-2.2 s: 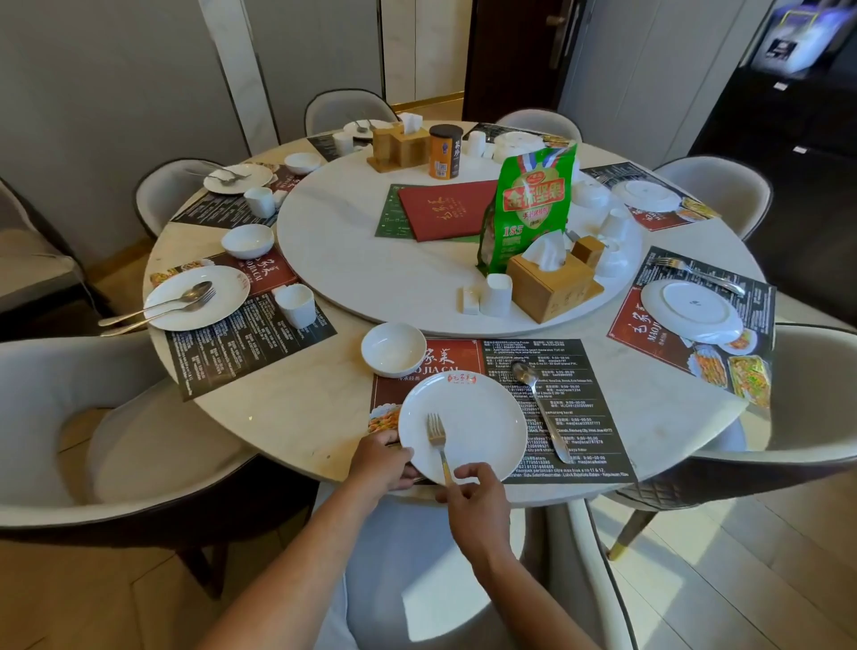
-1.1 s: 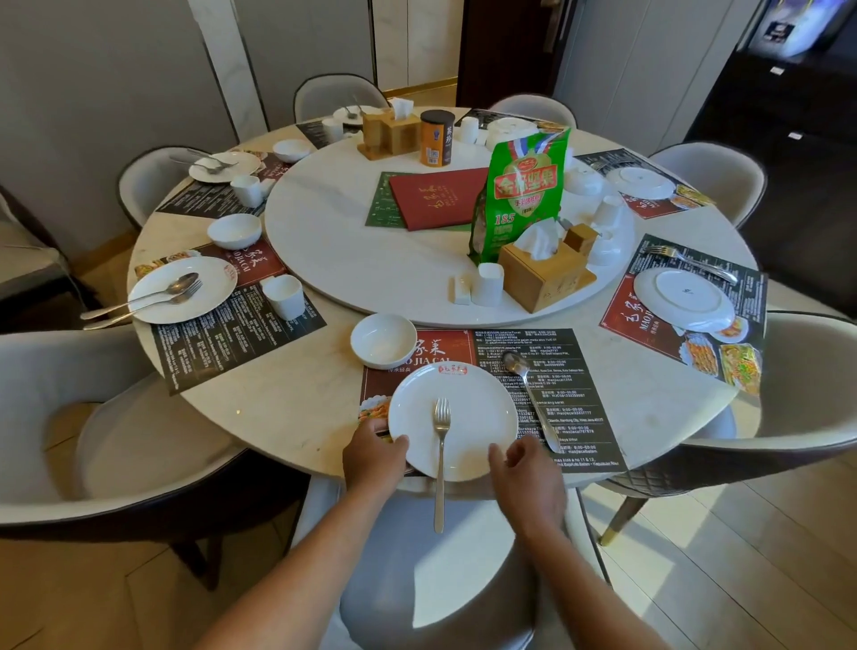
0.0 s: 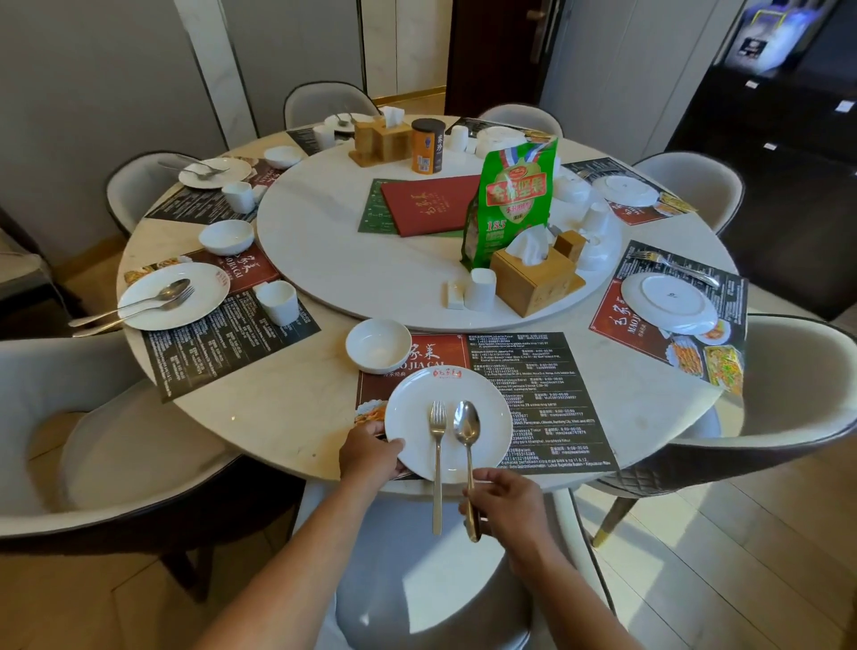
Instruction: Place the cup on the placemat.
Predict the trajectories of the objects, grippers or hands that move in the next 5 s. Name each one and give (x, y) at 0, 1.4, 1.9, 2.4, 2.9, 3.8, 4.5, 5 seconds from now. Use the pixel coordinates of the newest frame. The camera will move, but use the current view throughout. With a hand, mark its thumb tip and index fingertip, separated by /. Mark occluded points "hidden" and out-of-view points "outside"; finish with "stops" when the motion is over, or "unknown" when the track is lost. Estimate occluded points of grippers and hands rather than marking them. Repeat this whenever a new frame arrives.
metal spoon: (469, 462) hidden hidden hidden hidden hidden hidden (448, 462)
small white chopstick rest: (455, 295) (455, 295) (455, 295) (455, 295) (456, 291) (499, 352) stops
left hand: (400, 441)/(391, 425) (516, 405)/(491, 368) (528, 363)/(502, 338) (484, 303)/(464, 287) (462, 297)/(446, 281) (478, 360)/(486, 341) (478, 354)/(488, 336) (505, 365)/(473, 344)
right hand: (471, 497)/(471, 484) (543, 398)/(536, 371) (547, 367)/(540, 345) (509, 331)/(499, 313) (513, 359)/(499, 338) (551, 367)/(539, 350) (553, 369)/(539, 352) (513, 303)/(497, 290)

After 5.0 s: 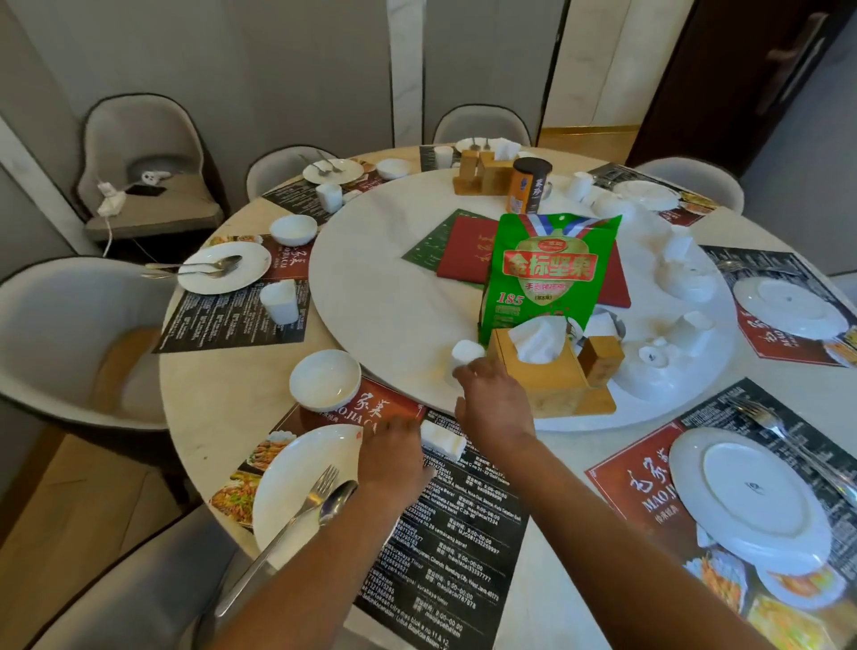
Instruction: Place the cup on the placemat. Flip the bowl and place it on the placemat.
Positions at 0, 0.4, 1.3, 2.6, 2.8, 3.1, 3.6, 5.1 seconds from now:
small white cup: (467, 357) (478, 386) (512, 478) (491, 450) stops
white plate with red logo: (750, 497) (750, 497) (750, 497) (750, 497) (750, 497) (750, 497) (750, 497) (795, 500)
left hand: (436, 465)/(417, 423) (437, 469)/(414, 428) (463, 539)/(448, 489) (471, 514)/(449, 474) (506, 520)/(488, 486) (585, 545)/(564, 493) (723, 551)/(696, 493) (795, 566)/(789, 498)
right hand: (468, 398)/(459, 375) (467, 366)/(452, 346) (486, 496)/(525, 468) (495, 490)/(521, 415) (534, 497)/(551, 443) (608, 549)/(618, 496) (744, 571)/(745, 520) (834, 507)/(841, 477)

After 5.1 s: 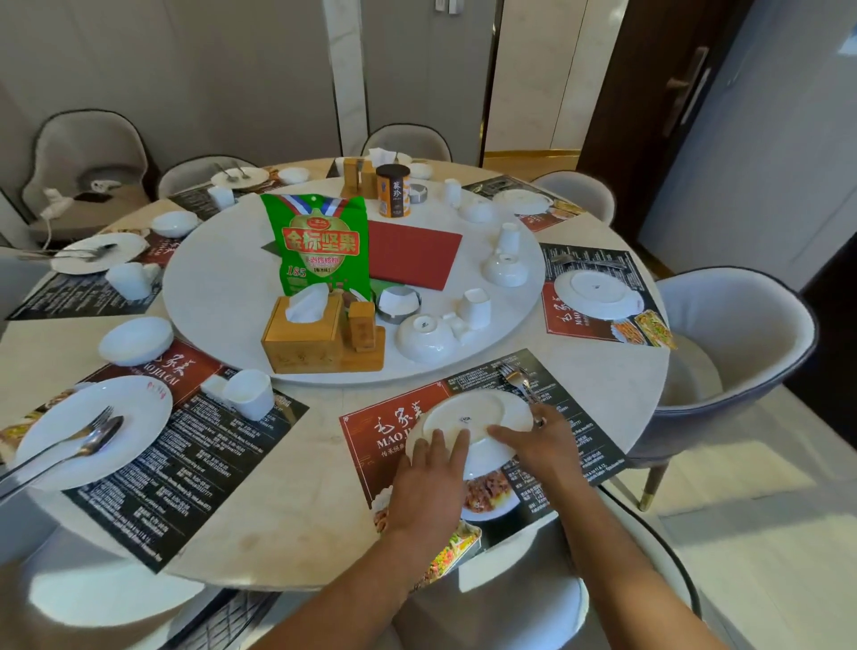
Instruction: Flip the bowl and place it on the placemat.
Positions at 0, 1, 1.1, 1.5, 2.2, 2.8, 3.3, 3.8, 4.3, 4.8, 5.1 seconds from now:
white plate with red logo: (469, 429) (464, 453) (464, 454) (472, 454) (487, 464) (494, 461) (499, 455) stops
metal fork: (528, 393) (528, 393) (528, 393) (528, 393) (528, 393) (530, 396) (521, 441) (509, 499) (506, 506) (500, 499) (504, 505)
left hand: (456, 481)/(459, 426) (416, 452)/(406, 460) (415, 453)/(400, 455) (426, 465)/(404, 448) (428, 484)/(419, 453) (436, 478)/(428, 465) (434, 479)/(427, 467) (443, 474)/(434, 457) stops
right hand: (484, 430)/(521, 413) (526, 461)/(513, 439) (521, 464)/(516, 433) (514, 443)/(522, 408) (536, 459)/(529, 433) (549, 408)/(543, 406) (554, 405)/(547, 405) (523, 510)/(516, 506) (511, 505)/(499, 486) (514, 490)/(508, 480) (531, 420)/(540, 425)

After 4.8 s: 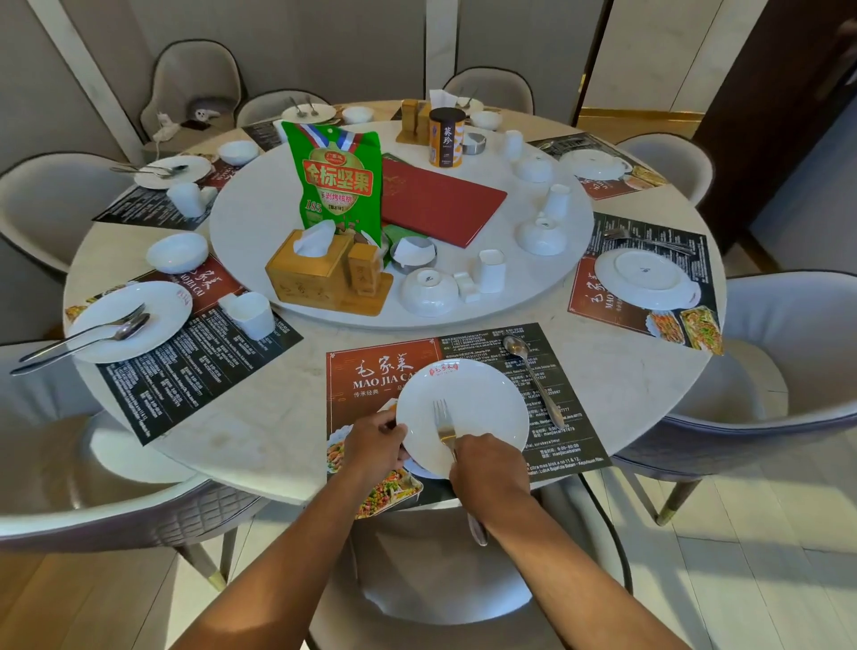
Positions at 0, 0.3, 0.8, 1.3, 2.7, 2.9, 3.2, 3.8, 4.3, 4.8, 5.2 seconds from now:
metal spoon: (534, 379) (534, 379) (542, 372) (491, 448) hidden hidden hidden hidden hidden hidden hidden
small white bowl: (428, 291) (428, 291) (428, 291) (428, 291) (429, 284) (427, 286) (419, 301) (374, 351) stops
left hand: (403, 421)/(402, 407) (404, 424)/(401, 407) (404, 424)/(400, 407) (403, 424)/(401, 406) (415, 323)/(430, 274) (409, 327)/(432, 279) (405, 331)/(428, 298) (346, 356)/(343, 343) (347, 365)/(341, 349) (392, 364)/(367, 335) (439, 370)/(426, 331)
right hand: (464, 457)/(464, 446) (499, 392)/(513, 400) (556, 394)/(554, 393) (498, 479)/(491, 473) (448, 343)/(458, 352) (450, 341)/(462, 352) (450, 344)/(456, 352) (428, 351)/(440, 358) (428, 352)/(438, 352) (453, 352)/(450, 341) (479, 360)/(471, 342)

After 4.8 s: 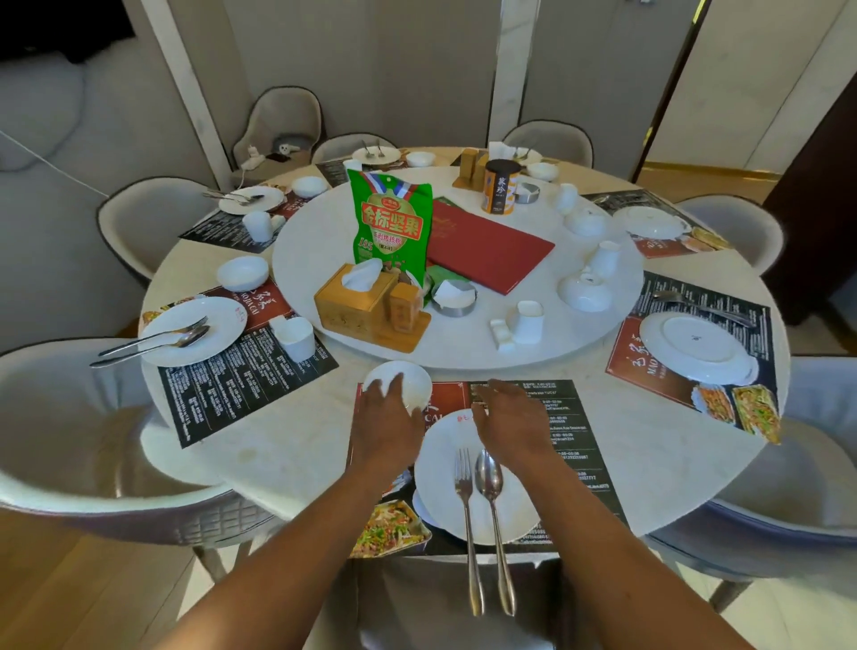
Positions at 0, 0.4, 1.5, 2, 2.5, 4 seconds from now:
small white chopstick rest: (501, 334) (501, 334) (505, 331) (500, 356) (520, 394) (524, 394)
small white cup: (528, 322) (528, 322) (528, 322) (528, 322) (528, 322) (568, 374)
left hand: (417, 405)/(396, 373) (461, 419)/(453, 378) (524, 340)/(498, 338) (499, 366)/(485, 348) (502, 397)/(507, 374) (501, 399)/(509, 371)
right hand: (477, 402)/(477, 390) (502, 415)/(497, 394) (566, 397)/(559, 385) (568, 399)/(558, 384) (574, 402)/(560, 380) (565, 396)/(572, 360)

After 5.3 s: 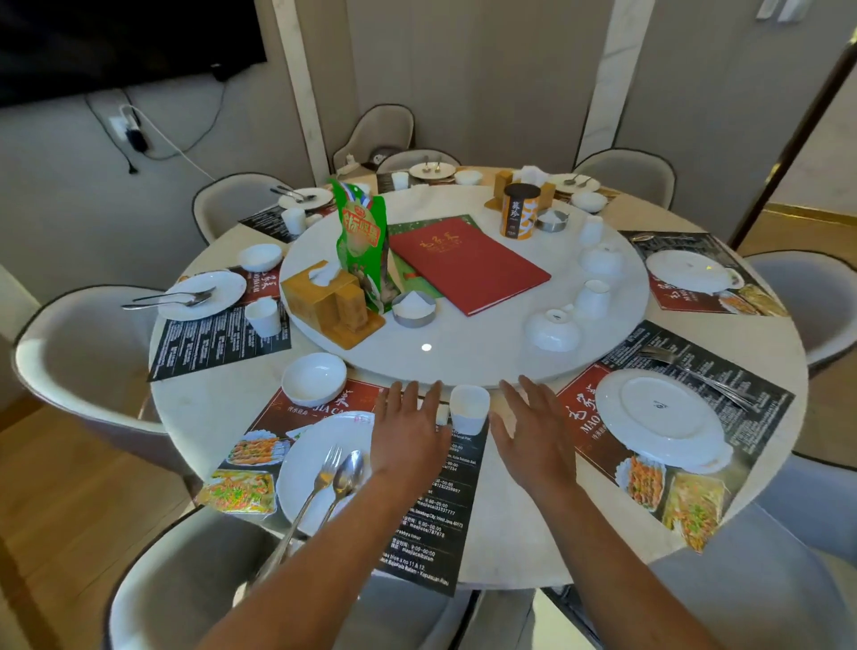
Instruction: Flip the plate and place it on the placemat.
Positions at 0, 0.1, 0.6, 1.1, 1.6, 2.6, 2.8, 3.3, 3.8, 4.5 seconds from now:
small white bowl: (553, 330) (553, 330) (553, 330) (553, 330) (553, 330) (573, 346) (572, 338) (559, 404) (561, 406) (587, 398)
left hand: (451, 418)/(436, 375) (460, 428)/(441, 381) (547, 460)/(524, 406) (606, 401)/(583, 355) (586, 363)/(573, 317) (571, 355)/(574, 324) (566, 341)/(566, 312) (550, 417)/(531, 404) (546, 414)/(534, 405) (663, 417)/(651, 392)
right hand: (489, 413)/(503, 382) (497, 428)/(511, 395) (578, 459)/(591, 423) (641, 400)/(637, 375) (607, 359)/(601, 339) (606, 363)/(600, 337) (615, 380)/(611, 353) (638, 423)/(634, 400) (640, 429)/(636, 396) (687, 407)/(684, 394)

